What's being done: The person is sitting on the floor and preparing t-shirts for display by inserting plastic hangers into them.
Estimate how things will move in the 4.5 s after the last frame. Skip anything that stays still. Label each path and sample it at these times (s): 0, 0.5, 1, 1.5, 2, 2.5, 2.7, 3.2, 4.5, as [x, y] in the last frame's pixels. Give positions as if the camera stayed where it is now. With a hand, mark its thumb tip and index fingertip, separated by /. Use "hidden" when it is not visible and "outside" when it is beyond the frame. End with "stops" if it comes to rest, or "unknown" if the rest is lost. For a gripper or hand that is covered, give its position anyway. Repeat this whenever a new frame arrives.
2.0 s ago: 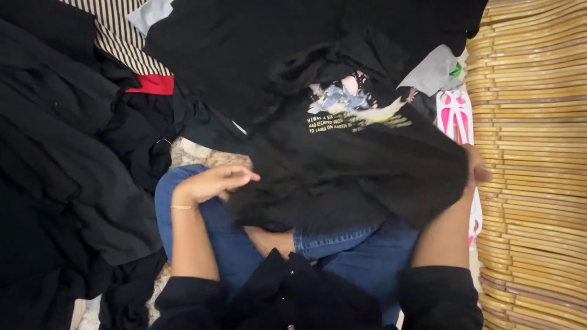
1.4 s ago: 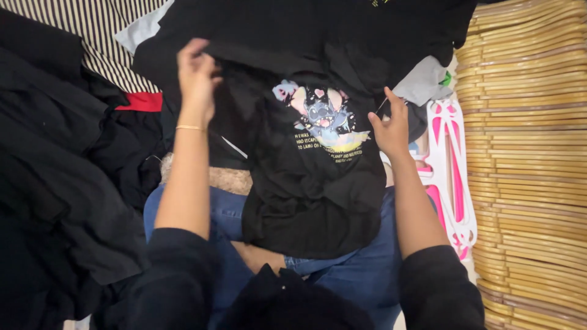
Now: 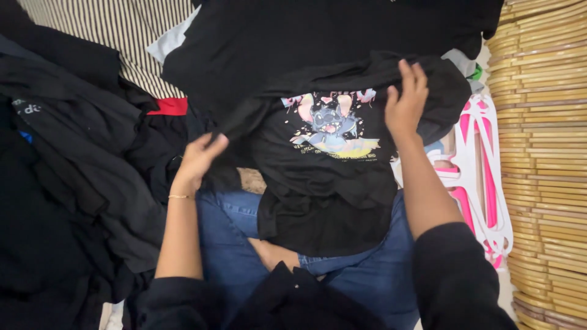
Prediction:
black t-shirt with Stitch print: [330, 154] [331, 177] [325, 186] [330, 78] [334, 85] [329, 92] [332, 90] [327, 87] [330, 122]
left hand: [221, 141]/[219, 140] [247, 263]/[265, 239] [164, 154]/[170, 145] [281, 148]/[248, 118] [291, 166]/[289, 140] [284, 161]/[283, 140] [328, 165]/[323, 138] [216, 168]/[220, 146] [177, 239]/[185, 231]
right hand: [389, 92]/[398, 61] [385, 118]/[382, 92] [463, 133]/[466, 123] [355, 143]/[372, 107] [366, 154]/[367, 134] [399, 144]/[396, 148] [402, 142]/[398, 151] [410, 136]/[414, 139] [486, 259]/[479, 236]

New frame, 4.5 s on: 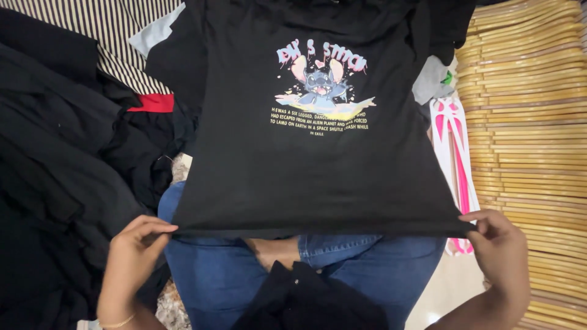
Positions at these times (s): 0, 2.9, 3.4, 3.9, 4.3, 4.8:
white plastic hanger: [449, 165] [430, 97] [357, 117] [364, 115] [363, 113] [359, 112]
right hand: [469, 238]/[462, 217] [480, 130]/[480, 133] [396, 131]/[398, 137] [403, 129]/[404, 135] [390, 139]/[401, 129] [397, 135]/[398, 130]

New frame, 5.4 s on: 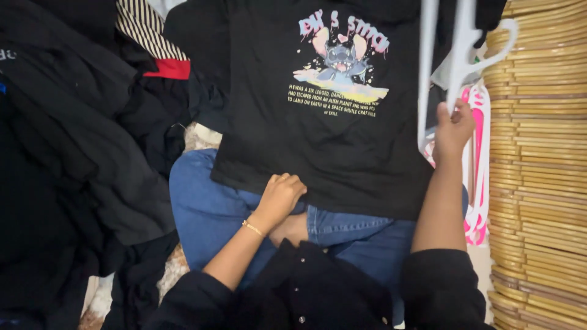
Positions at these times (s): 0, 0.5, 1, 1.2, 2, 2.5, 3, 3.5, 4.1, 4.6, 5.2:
black t-shirt with Stitch print: [328, 103] [330, 104] [319, 93] [315, 92] [319, 89] [322, 90] [321, 87] [319, 89] [321, 86] [322, 86] [325, 81]
white plastic hanger: [449, 46] [453, 73] [435, 96] [357, 115] [399, 113] [397, 115] [361, 103] [356, 111] [317, 184] [319, 170] [310, 156]
left hand: [305, 192]/[303, 193] [306, 171]/[306, 171] [301, 158]/[301, 163] [302, 152]/[304, 154] [299, 171]/[299, 168] [301, 147]/[299, 149] [308, 167]/[307, 150] [304, 169]/[310, 170] [302, 114]/[306, 117] [260, 94]/[262, 96] [288, 196]/[289, 184]
right hand: [444, 105]/[452, 98] [432, 109]/[423, 103] [417, 164]/[411, 157] [338, 190]/[353, 165] [360, 168]/[378, 169] [359, 165]/[377, 167] [327, 162]/[346, 159] [362, 172]/[376, 170] [366, 215]/[361, 232] [371, 176]/[368, 184] [353, 154]/[352, 170]

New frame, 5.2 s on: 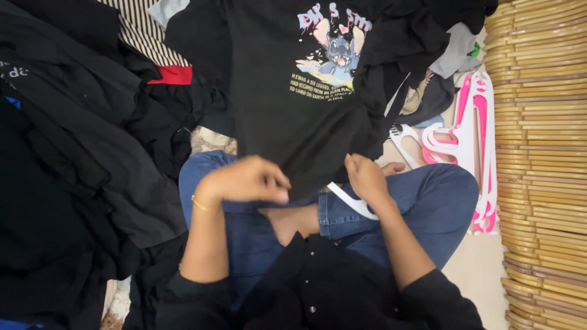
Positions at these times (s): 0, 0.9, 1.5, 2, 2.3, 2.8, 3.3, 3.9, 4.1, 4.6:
black t-shirt with Stitch print: [316, 87] [315, 85] [314, 117] [312, 110] [320, 118] [302, 117] [295, 118] [300, 116] [296, 120] [302, 100]
white plastic hanger: [307, 160] [298, 147] [296, 141] [290, 119] [276, 112] [262, 106] [255, 102] [246, 95] [282, 95] [287, 4]
left hand: [284, 200]/[285, 189] [241, 107]/[227, 97] [227, 117]/[225, 119] [220, 113]/[213, 118] [221, 113]/[215, 118] [216, 109]/[212, 112] [217, 106]/[212, 109] [208, 107]/[205, 105] [191, 114]/[196, 108] [196, 116]/[202, 111]
right hand: [349, 156]/[349, 173] [367, 142]/[365, 134] [404, 265]/[406, 260] [342, 162]/[349, 147] [390, 174]/[396, 172] [336, 75]/[356, 53] [338, 91]/[325, 89] [329, 77]/[332, 71] [357, 70]/[360, 71] [361, 9]/outside

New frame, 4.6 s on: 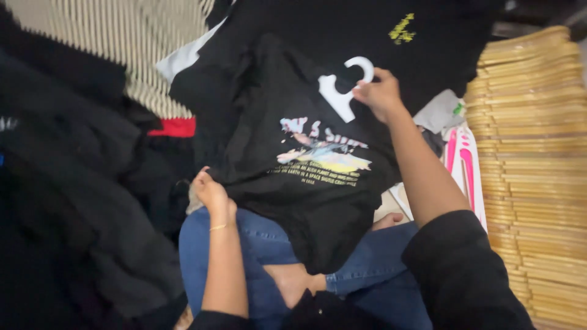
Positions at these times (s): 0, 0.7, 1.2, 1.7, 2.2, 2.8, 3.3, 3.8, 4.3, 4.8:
black t-shirt with Stitch print: [307, 156] [316, 166] [299, 182] [299, 169] [304, 170] [318, 177] [328, 178] [308, 184] [305, 182] [316, 184]
white plastic hanger: [332, 103] [397, 163] [397, 163] [369, 148] [362, 127] [367, 92] [360, 102] [341, 120] [337, 123] [357, 108]
left hand: [204, 170]/[210, 164] [256, 174]/[239, 174] [210, 175]/[189, 164] [347, 132]/[350, 121] [350, 119]/[343, 111] [338, 70]/[337, 57] [315, 168]/[311, 166] [244, 192]/[239, 197] [345, 170]/[350, 152] [254, 120]/[232, 99]
right hand: [362, 83]/[372, 72] [373, 205]/[374, 207] [389, 234]/[389, 236] [385, 180]/[395, 173] [416, 174]/[414, 172] [432, 203]/[427, 201] [393, 144]/[400, 133] [387, 147]/[384, 152] [355, 150]/[362, 145] [386, 130]/[388, 124]

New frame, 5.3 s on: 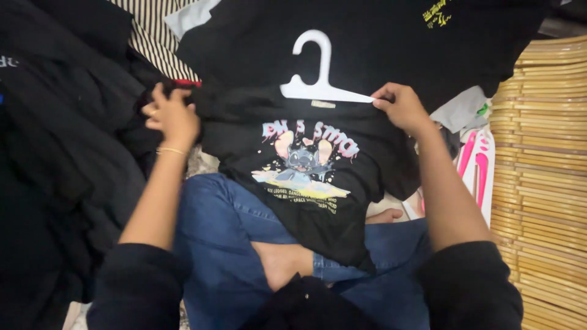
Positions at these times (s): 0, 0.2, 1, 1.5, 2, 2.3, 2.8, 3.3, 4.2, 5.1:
black t-shirt with Stitch print: [301, 167] [297, 167] [297, 162] [311, 148] [326, 118] [352, 38] [384, 8] [371, 24] [375, 34] [373, 37]
white plastic hanger: [319, 92] [308, 93] [319, 84] [363, 63] [405, 9] outside outside stops
left hand: [192, 107]/[188, 96] [256, 90]/[255, 74] [278, 72]/[268, 65] [252, 164]/[215, 135] [232, 139]/[229, 120] [231, 44]/outside outside outside [215, 42]/[214, 33] [298, 72]/[297, 48]
right hand: [375, 104]/[373, 100] [375, 100]/[373, 89] [374, 109]/[376, 107] [415, 96]/[417, 96] [447, 59]/[447, 60] outside outside outside [386, 189]/[386, 185] [349, 116]/[365, 100]

